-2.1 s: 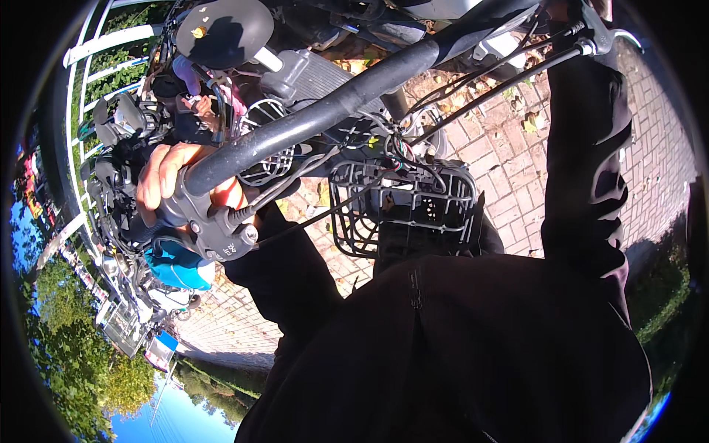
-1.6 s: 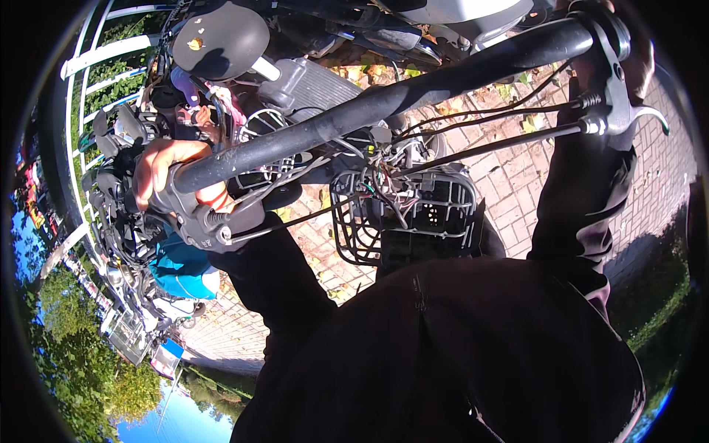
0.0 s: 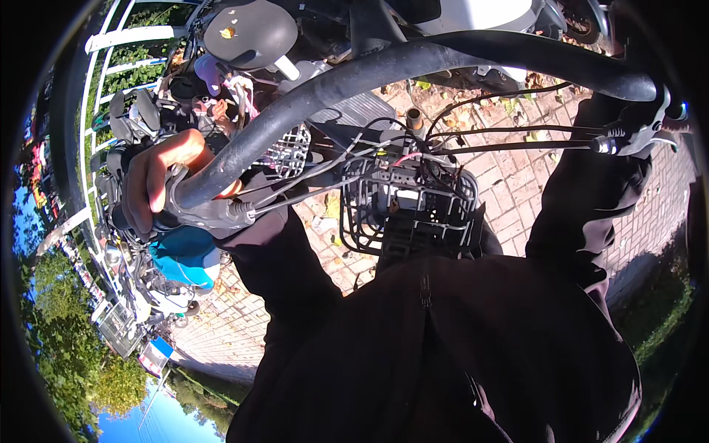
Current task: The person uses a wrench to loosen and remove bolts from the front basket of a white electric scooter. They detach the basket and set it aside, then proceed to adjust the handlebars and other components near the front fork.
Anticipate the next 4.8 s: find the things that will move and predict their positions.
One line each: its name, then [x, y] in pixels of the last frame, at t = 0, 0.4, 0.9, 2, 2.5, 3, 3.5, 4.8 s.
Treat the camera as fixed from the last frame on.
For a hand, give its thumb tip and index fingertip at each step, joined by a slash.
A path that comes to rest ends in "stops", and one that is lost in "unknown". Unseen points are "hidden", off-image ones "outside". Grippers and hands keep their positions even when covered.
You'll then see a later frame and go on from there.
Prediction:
black handlebar with brake levers: [399, 64] [348, 166] [335, 167] [311, 170] [304, 180] [323, 148] [320, 155] [320, 155]
black lattice scooter basket: [408, 210] [408, 210] [408, 210] [408, 210] [407, 209] [439, 196] [439, 196] [397, 207]
slim silver socket wrench: hidden hidden hidden hidden [453, 167] [431, 136] [410, 110] [458, 163]
small dark headset ring: [415, 132] [415, 132] [415, 132] [415, 132] [415, 132] [415, 132] [396, 124] [331, 263]
left hand: [143, 201]/[147, 205] [186, 223]/[193, 231] [201, 149]/[225, 137] [327, 189]/[328, 191] [317, 206]/[317, 203] [321, 177]/[313, 168] [419, 123]/[398, 109] [322, 259]/[326, 262]

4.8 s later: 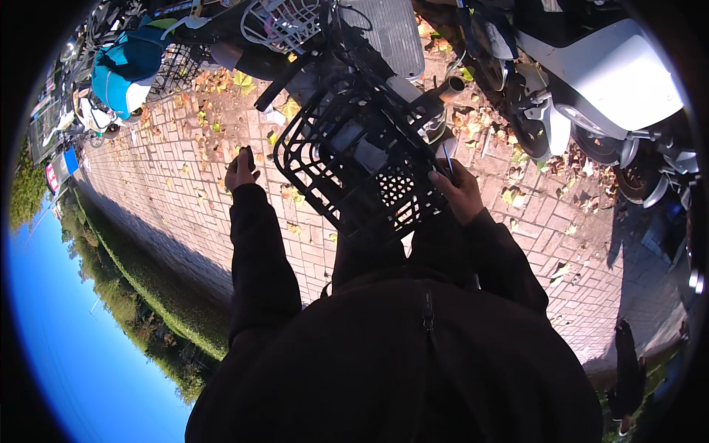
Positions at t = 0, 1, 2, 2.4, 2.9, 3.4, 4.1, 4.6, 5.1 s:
black lattice scooter basket: [360, 155] [352, 184] [350, 194] [367, 204] [382, 205] [390, 203] [394, 212] [396, 213] [405, 205]
slim silver socket wrench: [449, 162] [470, 136] [475, 66] [481, 58] [486, 133] [467, 129] [477, 130] hidden hidden
small dark headset ring: [249, 158] [307, 187] hidden hidden hidden hidden hidden hidden hidden
left hand: [243, 150]/[245, 155] [302, 183]/[303, 186] [347, 217]/[360, 216] [375, 239]/[391, 233] [401, 244]/[412, 232] [395, 246]/[405, 237] [407, 241]/[415, 230] [410, 230]/[419, 216] [411, 239]/[411, 230]
right hand: [433, 175]/[431, 166] [457, 150]/[450, 147] [454, 82]/[456, 70] [470, 85]/[475, 73] [478, 139]/[476, 148] [473, 144]/[469, 145] [474, 139]/[471, 149] [478, 117]/[480, 131] [488, 105]/[486, 100]

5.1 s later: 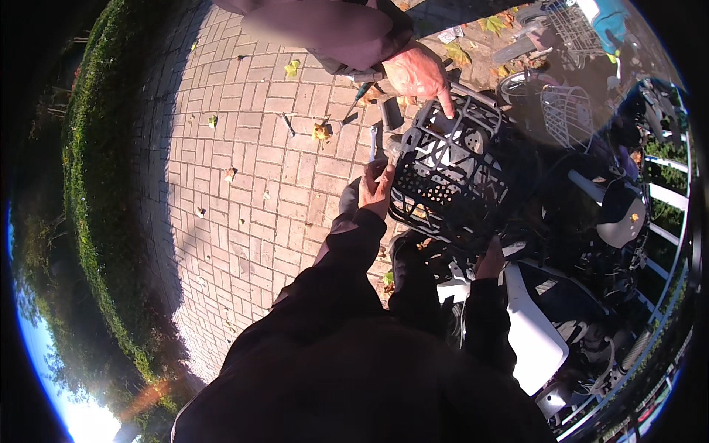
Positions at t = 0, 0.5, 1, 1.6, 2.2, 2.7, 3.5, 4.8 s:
black lattice scooter basket: [454, 172] [458, 176] [459, 179] [467, 165] [462, 171] [467, 174] [460, 176] [439, 158]
left hand: [392, 168]/[385, 163] [404, 194]/[398, 179] [403, 188]/[396, 172] [387, 167]/[390, 154] [358, 129]/[378, 148] [381, 160]/[380, 161] [390, 164]/[385, 164] [380, 166]/[379, 164]
right hand: [491, 239]/[487, 236] [485, 246]/[479, 246] [480, 241]/[469, 244] [467, 231]/[456, 237] [475, 236]/[455, 236] [472, 243]/[455, 237] [473, 244]/[457, 244] [460, 178]/[456, 174]

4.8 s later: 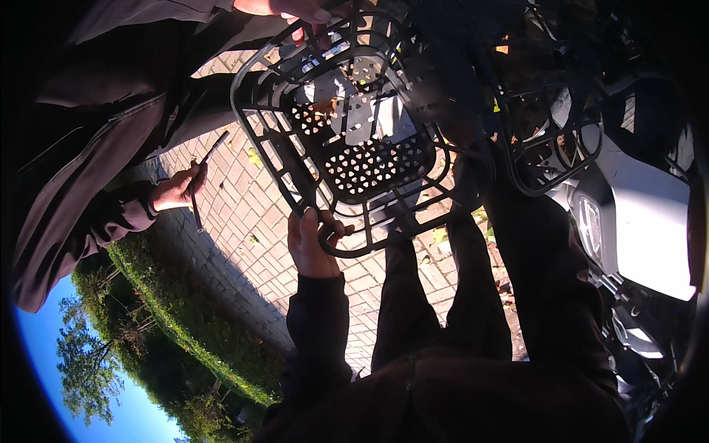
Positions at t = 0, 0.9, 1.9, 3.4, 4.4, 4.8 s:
black lattice scooter basket: [357, 127] [358, 130] [375, 131] [369, 130] stops
gray metal pipe: [348, 107] [348, 107] [348, 107] [348, 107] [342, 202] [323, 300]
left hand: [308, 211]/[313, 204] [321, 214]/[316, 201] [364, 224]/[335, 196] [369, 295]/[359, 285] [366, 288]/[363, 285] [338, 303]/[344, 289]
right hand: [435, 99]/[429, 99] [437, 102]/[431, 98] [444, 203]/[443, 205] [386, 161]/[391, 154] [349, 204]/[356, 209] [345, 321]/[347, 300]

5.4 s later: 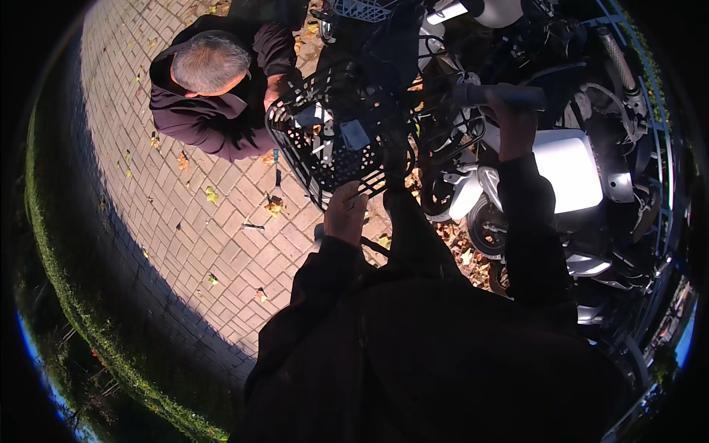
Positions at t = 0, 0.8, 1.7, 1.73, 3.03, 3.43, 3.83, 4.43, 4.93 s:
gray metal pipe: [498, 96] [456, 91] [470, 87] [471, 86] [486, 96] [465, 92] [462, 92] [459, 93] [465, 93]
left hand: [365, 198]/[356, 184] [378, 192]/[371, 184] [380, 201]/[380, 192] [379, 201]/[381, 192] [386, 200]/[382, 193] [385, 199]/[382, 194] [387, 198]/[382, 193] [390, 200]/[384, 194] [385, 197]/[380, 194]
right hand: [485, 99]/[491, 93] [461, 88]/[470, 83] [478, 75]/[489, 80] [480, 74]/[491, 79] [499, 87]/[505, 88] [472, 91]/[479, 84] [465, 91]/[482, 87] [459, 97]/[472, 87] [468, 94]/[479, 81]

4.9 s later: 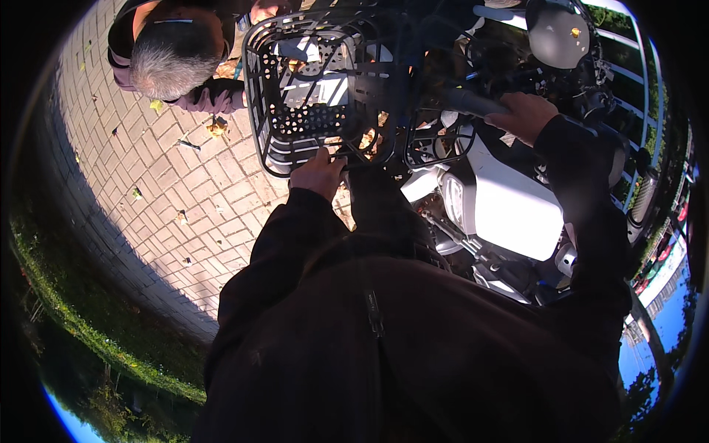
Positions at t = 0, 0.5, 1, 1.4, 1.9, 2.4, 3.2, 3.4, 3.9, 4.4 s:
gray metal pipe: [479, 105] [445, 181] [384, 213] [326, 220] [322, 212] [312, 170] [300, 133] [300, 140] stops
left hand: [343, 171]/[338, 166] [335, 173]/[330, 162] [313, 167]/[322, 148] [265, 230]/[273, 214] [266, 249]/[266, 223] [265, 228]/[259, 216] [259, 222]/[259, 208] [262, 224]/[261, 211] [272, 215]/[266, 211] [256, 132]/[271, 122]
right hand: [487, 116]/[503, 107] [453, 188]/[449, 197] [400, 221]/[381, 226] [337, 226]/[322, 233] [324, 211]/[318, 219] [314, 172]/[307, 181] [297, 143]/[303, 142] [296, 162]/[303, 156] [338, 251]/[340, 247] [322, 281]/[321, 279]

